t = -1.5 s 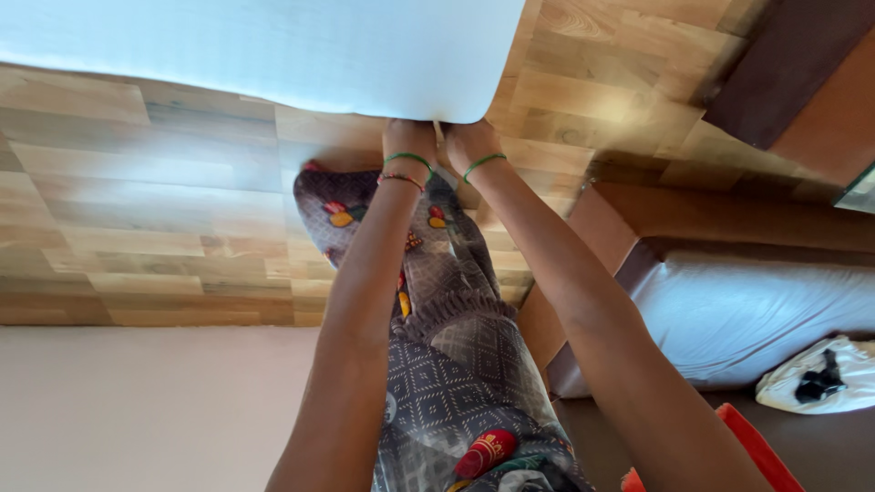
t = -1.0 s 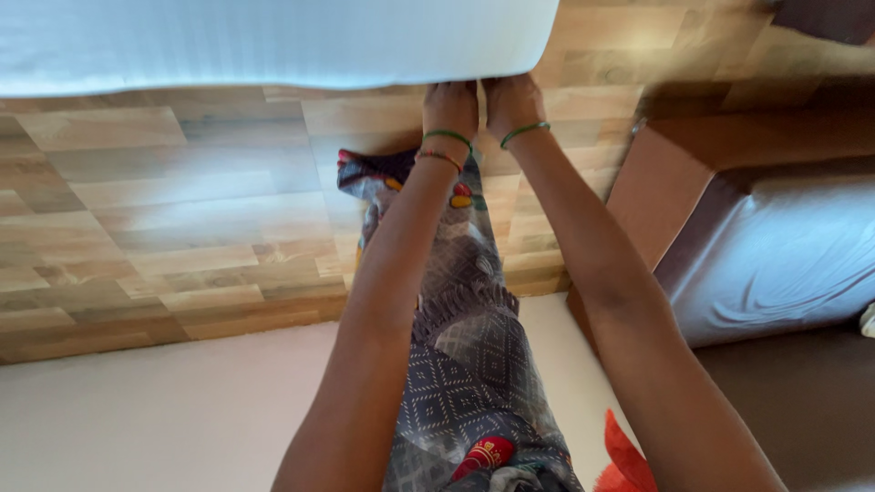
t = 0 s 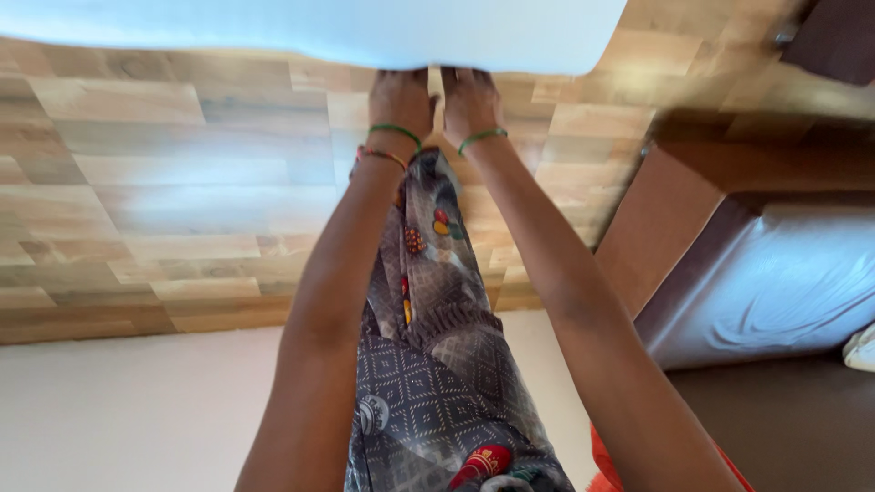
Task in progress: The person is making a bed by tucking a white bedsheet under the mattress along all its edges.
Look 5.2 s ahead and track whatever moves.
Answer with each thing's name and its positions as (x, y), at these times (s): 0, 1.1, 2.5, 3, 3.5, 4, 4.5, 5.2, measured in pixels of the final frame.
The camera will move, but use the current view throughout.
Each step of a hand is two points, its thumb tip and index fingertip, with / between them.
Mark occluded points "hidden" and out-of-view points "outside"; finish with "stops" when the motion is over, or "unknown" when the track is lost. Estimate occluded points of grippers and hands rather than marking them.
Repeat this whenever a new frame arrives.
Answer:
white bedsheet: (342, 30) (512, 29) (508, 11) (563, 38) (457, 54) (432, 56) (613, 40) outside
left hand: (438, 99)/(417, 64) (426, 141)/(415, 91) (417, 82)/(387, 35) (467, 136)/(457, 91) (496, 111)/(484, 91) (480, 115)/(472, 111) (475, 146)/(465, 100) (427, 86)/(388, 35)
right hand: (450, 98)/(448, 56) (466, 129)/(456, 81) (452, 86)/(431, 40) (504, 124)/(495, 85) (503, 105)/(499, 91) (497, 110)/(494, 101) (500, 151)/(497, 103) (428, 91)/(421, 51)

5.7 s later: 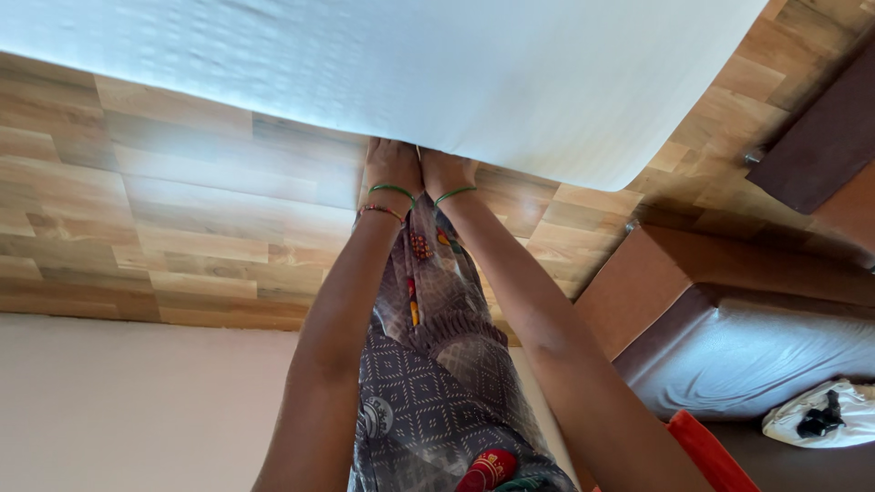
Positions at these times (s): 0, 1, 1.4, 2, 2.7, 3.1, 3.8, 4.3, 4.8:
white bedsheet: (424, 74) (574, 102) (512, 99) (368, 89) (317, 92) (288, 104) (246, 111) (185, 84) (243, 105)
left hand: (417, 163)/(406, 133) (330, 162)/(300, 117) (323, 123)/(287, 79) (314, 160)/(297, 141) (292, 163)/(295, 159) (283, 182)/(296, 161) (278, 176)/(264, 134) (276, 170)/(267, 122) (271, 157)/(254, 111)
right hand: (424, 146)/(427, 129) (388, 156)/(377, 108) (335, 137)/(333, 86) (352, 152)/(341, 123) (340, 178)/(339, 164) (335, 184)/(337, 157) (309, 189)/(315, 151) (313, 178)/(319, 145) (291, 174)/(296, 131)

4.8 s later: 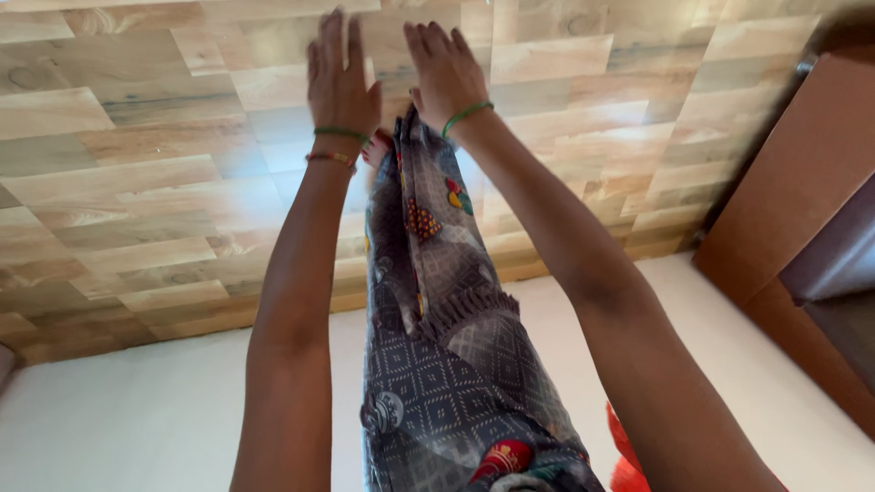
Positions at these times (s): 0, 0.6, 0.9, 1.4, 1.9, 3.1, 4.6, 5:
white bedsheet: (340, 2) (422, 3) outside outside outside outside outside outside
left hand: (383, 78)/(351, 14) (349, 77)/(306, 35) (341, 85)/(312, 57) (352, 50)/outside (313, 50)/(283, 22) (277, 73)/(269, 53) (209, 92)/(166, 48) (208, 76)/(160, 11)
right hand: (415, 88)/(408, 19) (397, 78)/(370, 38) (388, 61)/(375, 47) (400, 43)/outside (369, 49)/outside (333, 62)/(330, 50) (247, 74)/(246, 58) (243, 61)/(221, 11)

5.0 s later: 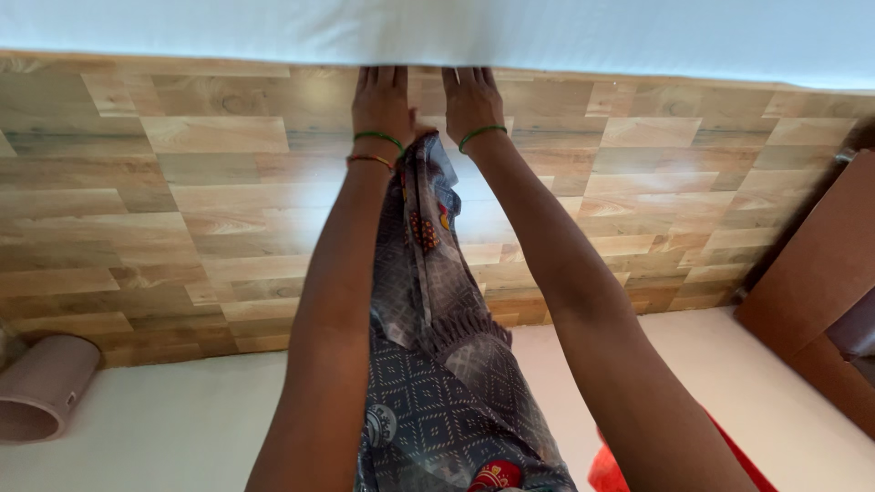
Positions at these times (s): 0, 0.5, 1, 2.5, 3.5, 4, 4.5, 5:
white bedsheet: (465, 36) (628, 36) outside outside (386, 30) (530, 10) outside outside
left hand: (420, 113)/(398, 56) (353, 97)/(318, 42) (367, 103)/(328, 58) (297, 79)/(250, 28) (283, 97)/(246, 50) (258, 97)/(213, 47) (252, 113)/(238, 102) (242, 111)/(235, 101)
right hand: (460, 101)/(450, 58) (389, 99)/(365, 47) (380, 106)/(375, 76) (340, 104)/(324, 41) (341, 113)/(316, 59) (303, 107)/(262, 60) (264, 132)/(274, 117) (259, 109)/(251, 90)

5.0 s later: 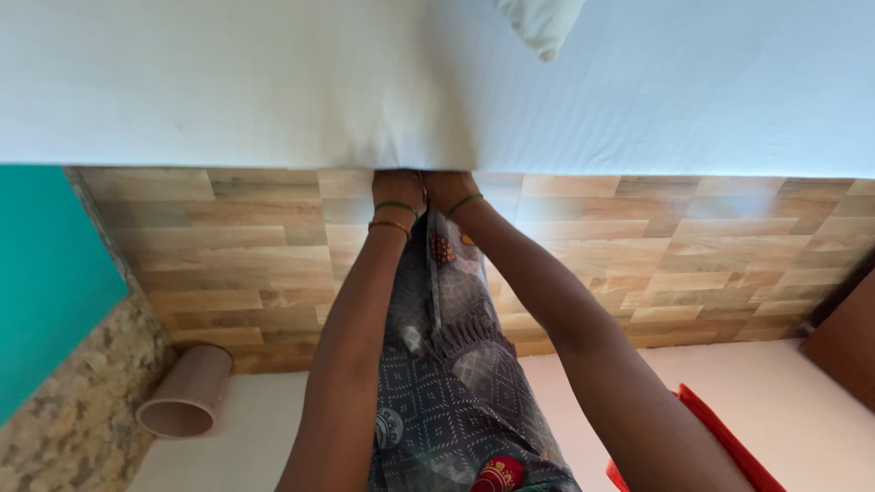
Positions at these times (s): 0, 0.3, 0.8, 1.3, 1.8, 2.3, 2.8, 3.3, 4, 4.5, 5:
white bedsheet: (444, 87) (474, 114) (611, 115) (421, 99) (412, 108) (547, 117) (474, 80) (470, 77) (521, 75) (397, 79) (401, 91)
left hand: (417, 183)/(410, 174) (420, 175)/(409, 144) (402, 172)/(386, 133) (400, 180)/(389, 170) (401, 178)/(395, 138) (395, 162)/(377, 116) (400, 156)/(374, 132) (396, 153)/(378, 139) (333, 156)/(307, 115) (334, 175)/(312, 145) (331, 172)/(313, 133)
right hand: (427, 180)/(422, 164) (428, 182)/(429, 150) (428, 187)/(418, 143) (408, 192)/(411, 172) (409, 176)/(410, 145) (427, 169)/(420, 124) (401, 166)/(406, 145) (413, 153)/(406, 132) (369, 181)/(354, 140) (351, 166)/(345, 146) (348, 164)/(340, 137)

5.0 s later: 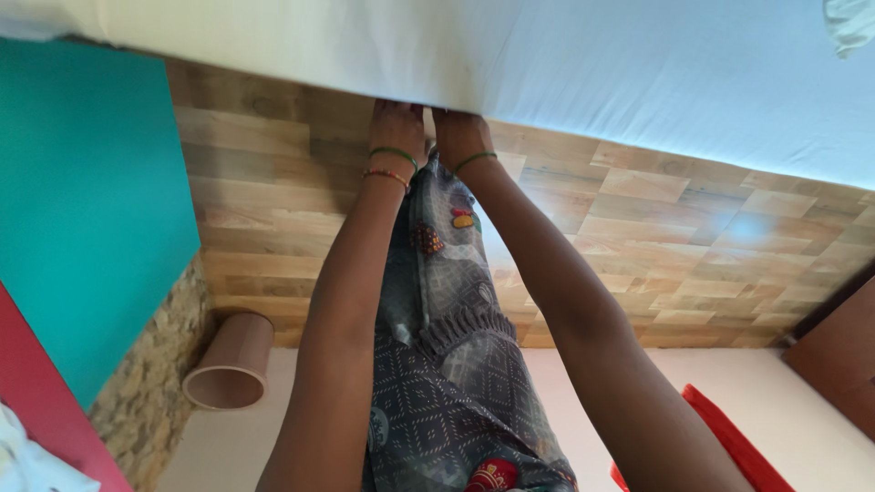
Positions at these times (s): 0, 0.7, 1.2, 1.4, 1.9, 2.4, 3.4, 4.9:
white bedsheet: (526, 63) (659, 101) (534, 44) (538, 44) (590, 50) (518, 41) (608, 54) (608, 54)
left hand: (428, 145)/(415, 99) (424, 147)/(407, 98) (399, 122)/(397, 112) (401, 138)/(395, 118) (348, 141)/(319, 100) (341, 124)/(306, 96) (320, 122)/(293, 89) (421, 301)/(415, 258)
right hand: (445, 138)/(440, 107) (443, 149)/(428, 101) (424, 148)/(420, 127) (419, 141)/(412, 111) (373, 151)/(363, 108) (355, 144)/(344, 97) (357, 158)/(333, 109) (426, 313)/(430, 273)

